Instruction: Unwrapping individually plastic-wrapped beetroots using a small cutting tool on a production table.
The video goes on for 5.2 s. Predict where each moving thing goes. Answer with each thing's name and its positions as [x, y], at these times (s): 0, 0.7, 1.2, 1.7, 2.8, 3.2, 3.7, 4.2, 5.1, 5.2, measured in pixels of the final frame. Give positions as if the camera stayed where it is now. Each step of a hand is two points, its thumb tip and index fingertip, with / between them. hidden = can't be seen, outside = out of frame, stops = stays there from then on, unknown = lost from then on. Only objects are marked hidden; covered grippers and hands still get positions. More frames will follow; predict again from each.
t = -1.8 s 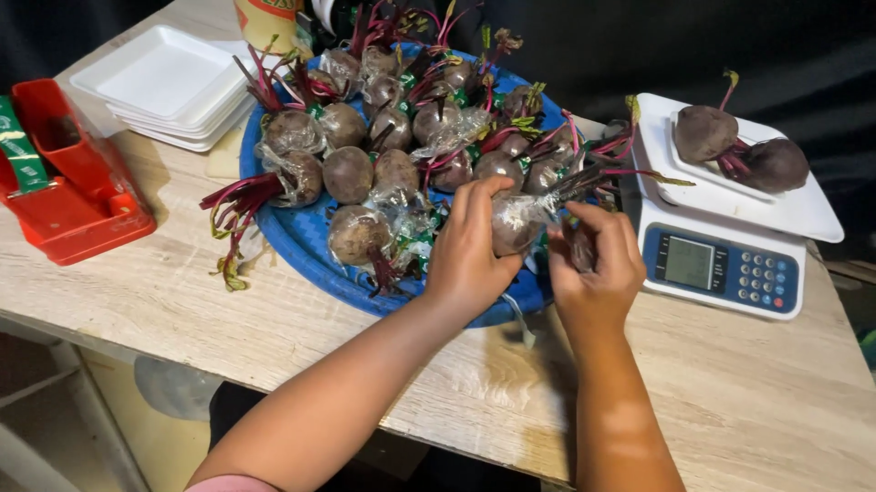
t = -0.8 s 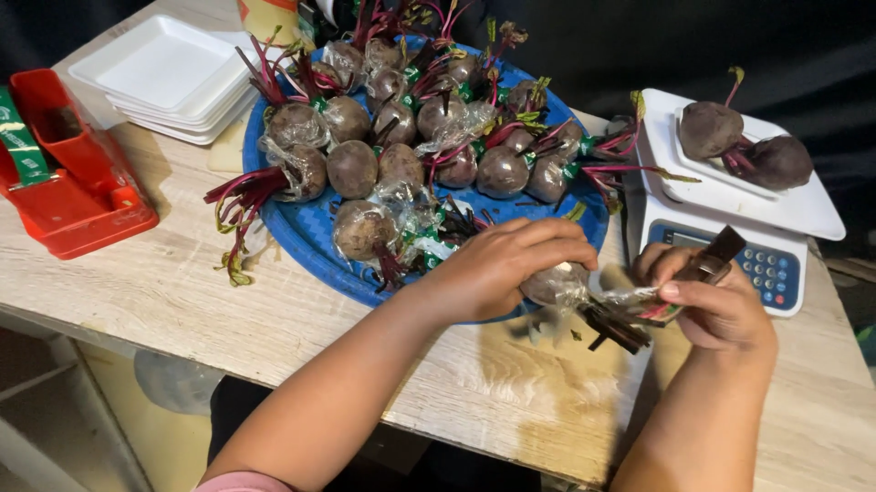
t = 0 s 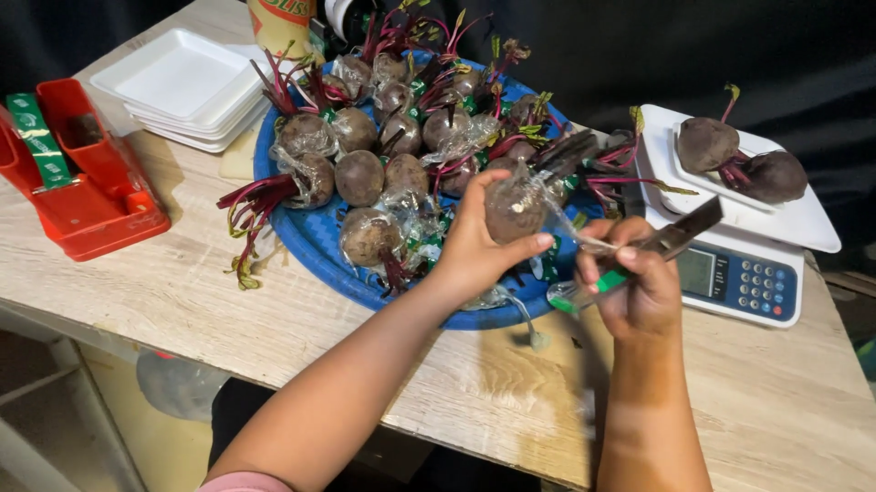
beetroot with dark stalks: [515, 209] [528, 218] [526, 223] [488, 189] [528, 216] [509, 209] [531, 240] [521, 239] [510, 193] [504, 184]
small knife with green-taped handle: [649, 251] [619, 249] [585, 259] [590, 250] [607, 247] [602, 240] [596, 271] [589, 244] [632, 235] [629, 232]
clear plastic wrap: [547, 205] [539, 210] [536, 216] [524, 195] [540, 245] [532, 241] [534, 281] [526, 284] [505, 210] [502, 200]
left hand: [556, 243]/[510, 174] [549, 252]/[522, 184] [551, 258]/[520, 189] [503, 187]/[487, 182] [502, 194]/[528, 199] [477, 168]/[529, 205] [504, 199]/[543, 236] [511, 201]/[530, 239] [485, 178]/[503, 189] [481, 181]/[486, 181]
right hand: [620, 259]/[615, 250] [588, 225]/[602, 207] [566, 232]/[559, 237] [565, 235]/[564, 238] [562, 236]/[571, 235] [562, 241]/[567, 247] [597, 226]/[589, 218] [562, 238]/[561, 239] [615, 242]/[628, 230] [612, 245]/[625, 231]

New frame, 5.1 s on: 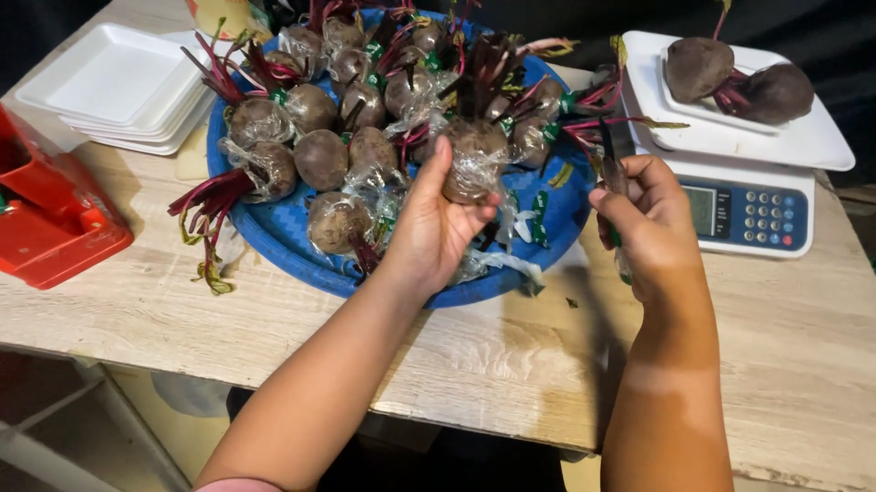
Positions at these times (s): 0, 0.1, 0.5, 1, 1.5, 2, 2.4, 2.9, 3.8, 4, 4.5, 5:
beetroot with dark stalks: [474, 157] [467, 148] [471, 142] [480, 156] [489, 170] [498, 183] stops
small knife with green-taped handle: [615, 184] [612, 182] [584, 193] [577, 200] [571, 199] [561, 183] [563, 183] [557, 182] [564, 196] [578, 197] [572, 200] [565, 195]
clear plastic wrap: [471, 176] [467, 165] [462, 165] [489, 213] [492, 223] [495, 233] [495, 235] [490, 234] stops
left hand: [441, 144]/[467, 152] [438, 148]/[449, 146] [424, 157]/[446, 126] [481, 164]/[443, 138] [457, 139]/[489, 160] [469, 141]/[494, 168] [465, 137]/[494, 174] [470, 141]/[489, 171] [467, 141]/[480, 168] [467, 144]/[483, 174] [479, 153]/[480, 163] [498, 170]/[469, 161]
right hand: [597, 194]/[610, 179] [594, 198]/[607, 182] [566, 189]/[577, 177] [555, 193]/[565, 192] [554, 189]/[555, 182] [578, 178]/[553, 186] [583, 174]/[556, 189] [579, 176]/[558, 193] [556, 184]/[548, 188] [560, 185]/[560, 179] [549, 193]/[557, 187] [533, 190]/[558, 178]

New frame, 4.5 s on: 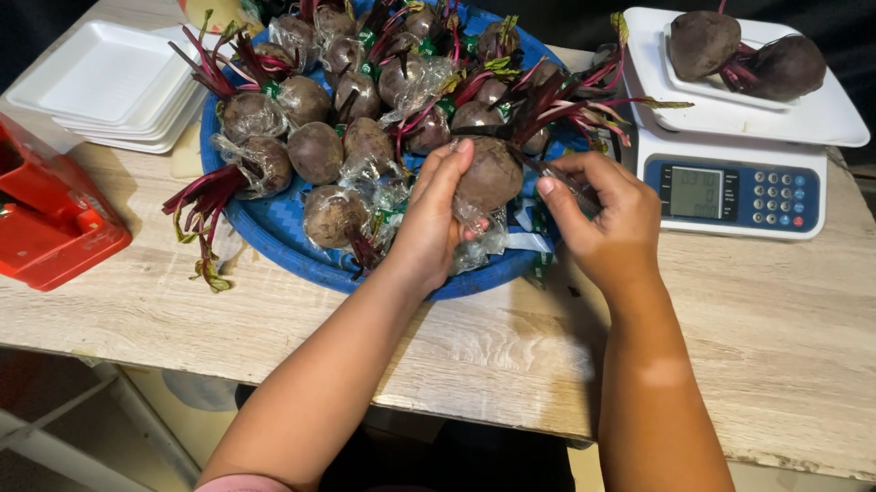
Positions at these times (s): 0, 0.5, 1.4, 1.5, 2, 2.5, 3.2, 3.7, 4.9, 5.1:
small knife with green-taped handle: [567, 186] [560, 181] [545, 179] [544, 182] [551, 184] [561, 183] stops
left hand: [468, 140]/[472, 150] [488, 157]/[461, 148] [473, 174]/[456, 153] [481, 170]/[461, 144] [485, 180]/[462, 148] [483, 176]/[470, 149] [477, 165]/[483, 154] [478, 173]/[468, 138] [488, 189]/[480, 147] [501, 194]/[478, 140]
right hand: [543, 179]/[551, 172] [526, 176]/[552, 163] [564, 163]/[541, 189] [564, 165]/[538, 191] [573, 160]/[545, 199] [554, 165]/[542, 176] [542, 179]/[548, 177] [536, 175]/[544, 171] stops

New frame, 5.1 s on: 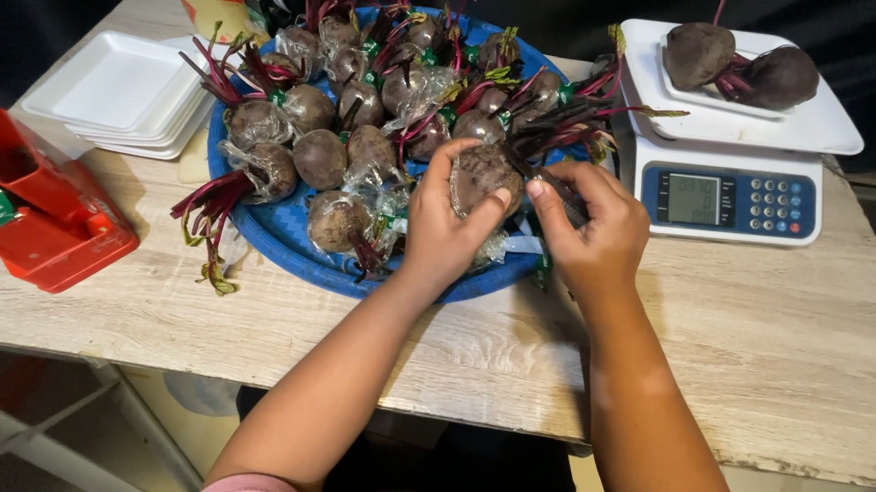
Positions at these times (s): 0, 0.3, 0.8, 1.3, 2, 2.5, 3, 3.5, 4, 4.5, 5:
clear plastic wrap: [489, 246] [491, 245] [490, 215] [489, 208] [492, 227] [491, 232] [492, 240] [493, 245] [483, 246] [483, 249] [490, 247]
left hand: [502, 198]/[480, 146] [511, 202]/[477, 151] [502, 180]/[467, 149] [486, 161]/[471, 152] [499, 194]/[484, 147] [497, 198]/[485, 145] [502, 210]/[482, 144] [515, 206]/[477, 139] [507, 201]/[494, 165] [515, 209]/[499, 162] [509, 213]/[484, 147]
right hand: [537, 177]/[543, 178] [536, 180]/[551, 176] [560, 166]/[564, 168] [549, 170]/[553, 175] [577, 165]/[551, 202] [572, 162]/[547, 203] [558, 175]/[547, 219] [578, 182]/[573, 212] [538, 197]/[550, 185] [539, 195]/[552, 186] [533, 195]/[544, 188]

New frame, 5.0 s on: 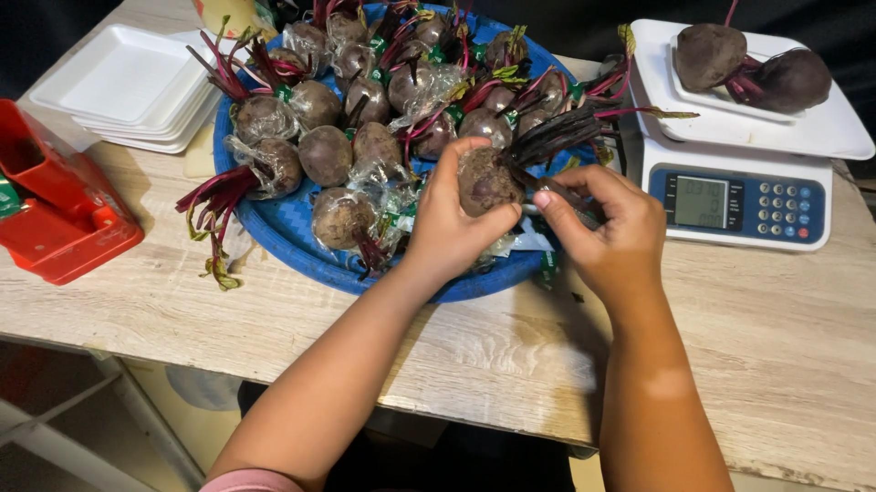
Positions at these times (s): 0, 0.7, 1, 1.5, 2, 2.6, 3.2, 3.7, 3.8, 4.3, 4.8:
small knife with green-taped handle: [568, 198] [561, 197] [559, 196] [561, 198] [582, 206] [563, 201] [550, 192] [567, 204] [577, 203] [562, 198] [564, 200]
left hand: [515, 211]/[490, 145] [516, 214]/[493, 155] [517, 215]/[491, 154] [520, 210]/[467, 144] [527, 214]/[498, 162] [522, 199]/[493, 161] [524, 215]/[488, 167] [523, 210]/[477, 161] [525, 204]/[479, 157] [520, 200]/[487, 156] [518, 201]/[481, 146]
right hand: [539, 194]/[551, 187] [536, 191]/[543, 194] [534, 191]/[541, 194] [534, 186]/[555, 185] [547, 183]/[547, 193] [578, 170]/[548, 202] [551, 175]/[543, 213] [546, 184]/[542, 197] [557, 181]/[551, 193] [540, 195]/[551, 189] [535, 195]/[547, 188]

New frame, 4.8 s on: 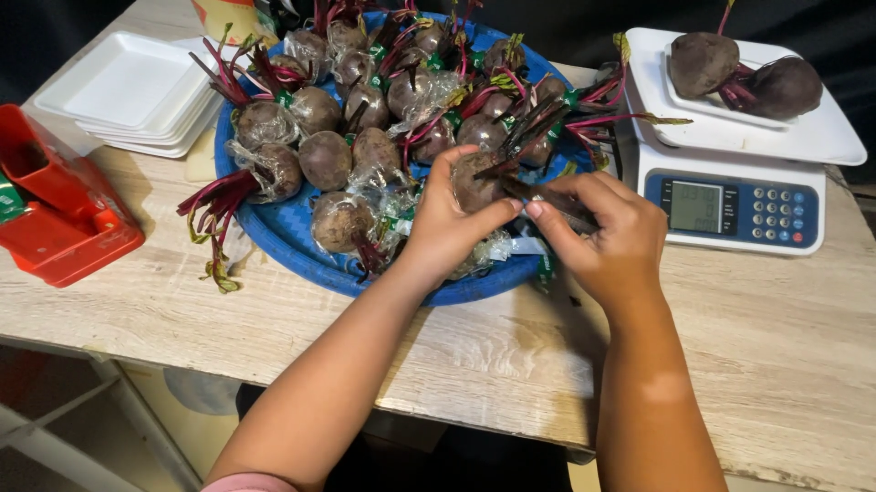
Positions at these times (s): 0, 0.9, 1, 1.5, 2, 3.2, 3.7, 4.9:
small knife with green-taped handle: [561, 204] [569, 197] [565, 198] [575, 195] [566, 201] [566, 194] [570, 197] [576, 180]
left hand: [516, 205]/[480, 151] [520, 208]/[482, 149] [517, 208]/[480, 150] [505, 202]/[498, 169] [511, 219]/[490, 159] [495, 206]/[474, 147] [506, 215]/[481, 145] [500, 202]/[460, 141]
right hand: [533, 199]/[545, 193] [545, 193]/[556, 187] [538, 195]/[550, 189] [552, 187]/[559, 186] [543, 196]/[549, 193] [545, 193]/[554, 181] [551, 195]/[554, 187] [567, 182]/[575, 176]

